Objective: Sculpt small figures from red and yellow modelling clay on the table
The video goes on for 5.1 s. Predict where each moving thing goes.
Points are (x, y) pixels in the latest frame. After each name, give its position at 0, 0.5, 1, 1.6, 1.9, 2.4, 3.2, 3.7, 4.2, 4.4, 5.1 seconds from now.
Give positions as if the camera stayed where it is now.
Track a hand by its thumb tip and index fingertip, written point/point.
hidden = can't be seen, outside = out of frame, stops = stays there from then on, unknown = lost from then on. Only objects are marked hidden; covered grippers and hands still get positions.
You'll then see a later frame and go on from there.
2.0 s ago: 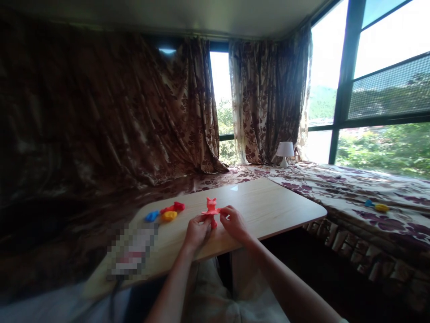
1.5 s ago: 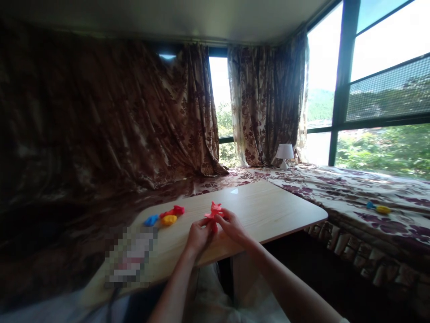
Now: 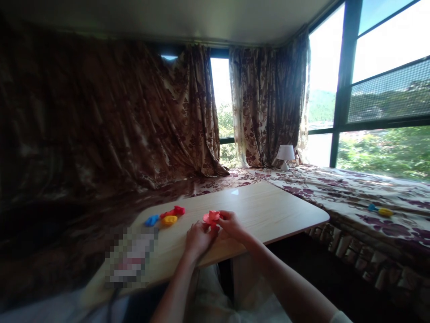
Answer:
left hand: (215, 227)/(214, 226) (216, 227)/(214, 229) (215, 226)/(210, 233) (216, 227)/(212, 233) (209, 232)/(208, 227) (213, 231)/(211, 228) (217, 229)/(216, 225) (218, 230)/(216, 227) (212, 231)/(211, 225) (207, 230)/(208, 227) (215, 207)/(218, 210)
right hand: (214, 218)/(213, 222) (214, 217)/(215, 222) (215, 217)/(217, 223) (215, 216)/(219, 224) (215, 216)/(218, 223) (215, 217)/(215, 221) (217, 218)/(217, 219) (216, 217)/(218, 222) (225, 213)/(222, 212) (221, 215)/(218, 214) (215, 218)/(215, 220)

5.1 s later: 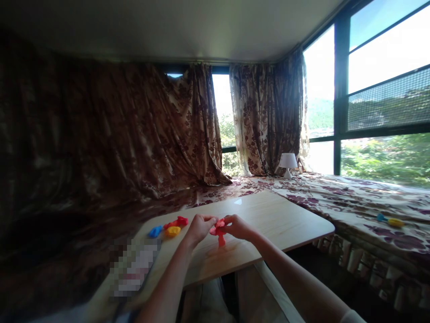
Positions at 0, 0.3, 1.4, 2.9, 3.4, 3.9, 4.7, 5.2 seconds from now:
red clay figure: (220, 231) (228, 216) hidden (207, 218) stops
left hand: (219, 218)/(221, 221) (208, 213)/(210, 214) (210, 231)/(211, 230) (209, 224)/(213, 226) (210, 224)/(212, 224) stops
right hand: (218, 229)/(219, 231) (228, 213)/(229, 219) unknown

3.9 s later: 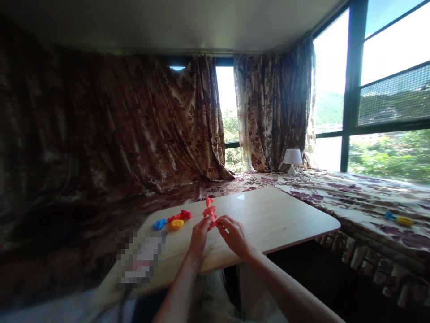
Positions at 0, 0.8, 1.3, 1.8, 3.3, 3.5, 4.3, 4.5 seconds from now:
right hand: (219, 225)/(214, 226) (217, 227)/(213, 223) (217, 227)/(212, 224) (222, 217)/(219, 230) (219, 221)/(220, 234) stops

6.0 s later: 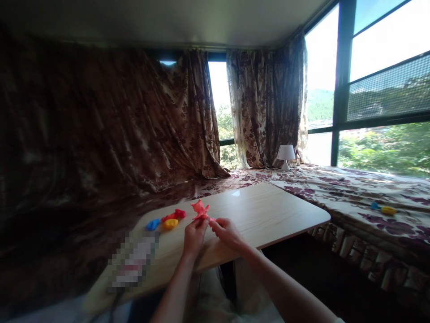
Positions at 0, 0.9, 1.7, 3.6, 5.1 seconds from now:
red clay figure: (201, 212) (200, 211) (203, 211) (217, 221) (216, 219)
right hand: (212, 219)/(214, 233) (214, 220)/(214, 232) (212, 223)/(209, 223) (221, 228)/(219, 229) (221, 227)/(220, 230)

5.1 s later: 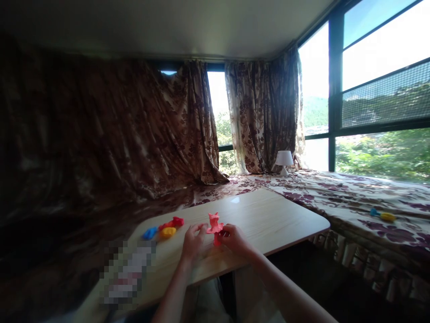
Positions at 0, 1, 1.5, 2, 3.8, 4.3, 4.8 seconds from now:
left hand: (208, 226)/(209, 227) (217, 239)/(214, 239) (215, 238)/(216, 236) (214, 238)/(215, 236) (218, 236)/(216, 236) unknown
right hand: (220, 236)/(219, 239) (226, 233)/(221, 238) (227, 235)/(219, 235) (222, 236)/(219, 236) (218, 225)/(215, 224) (216, 225)/(215, 230) (217, 222)/(215, 224)

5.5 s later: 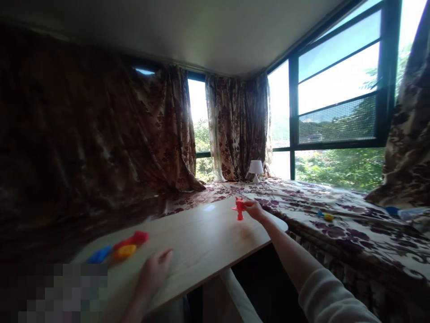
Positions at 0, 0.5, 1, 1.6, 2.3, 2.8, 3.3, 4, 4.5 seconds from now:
red clay figure: (239, 209) (241, 212) (240, 212) (238, 212) (188, 232) (185, 235) (189, 240) (190, 241) (171, 234)
left hand: (171, 251)/(174, 251) (171, 252)/(173, 251) (172, 252)/(174, 251) (173, 253)/(175, 252) (185, 244)/(187, 238) (186, 247)/(187, 243) unknown
right hand: (240, 205)/(239, 209) (244, 209)/(241, 211) (249, 221)/(249, 216) (241, 221)/(242, 218) (190, 242)/(189, 240) (192, 236)/(188, 229) (189, 238)/(188, 243) (190, 238)/(186, 240) (180, 245)/(180, 243)

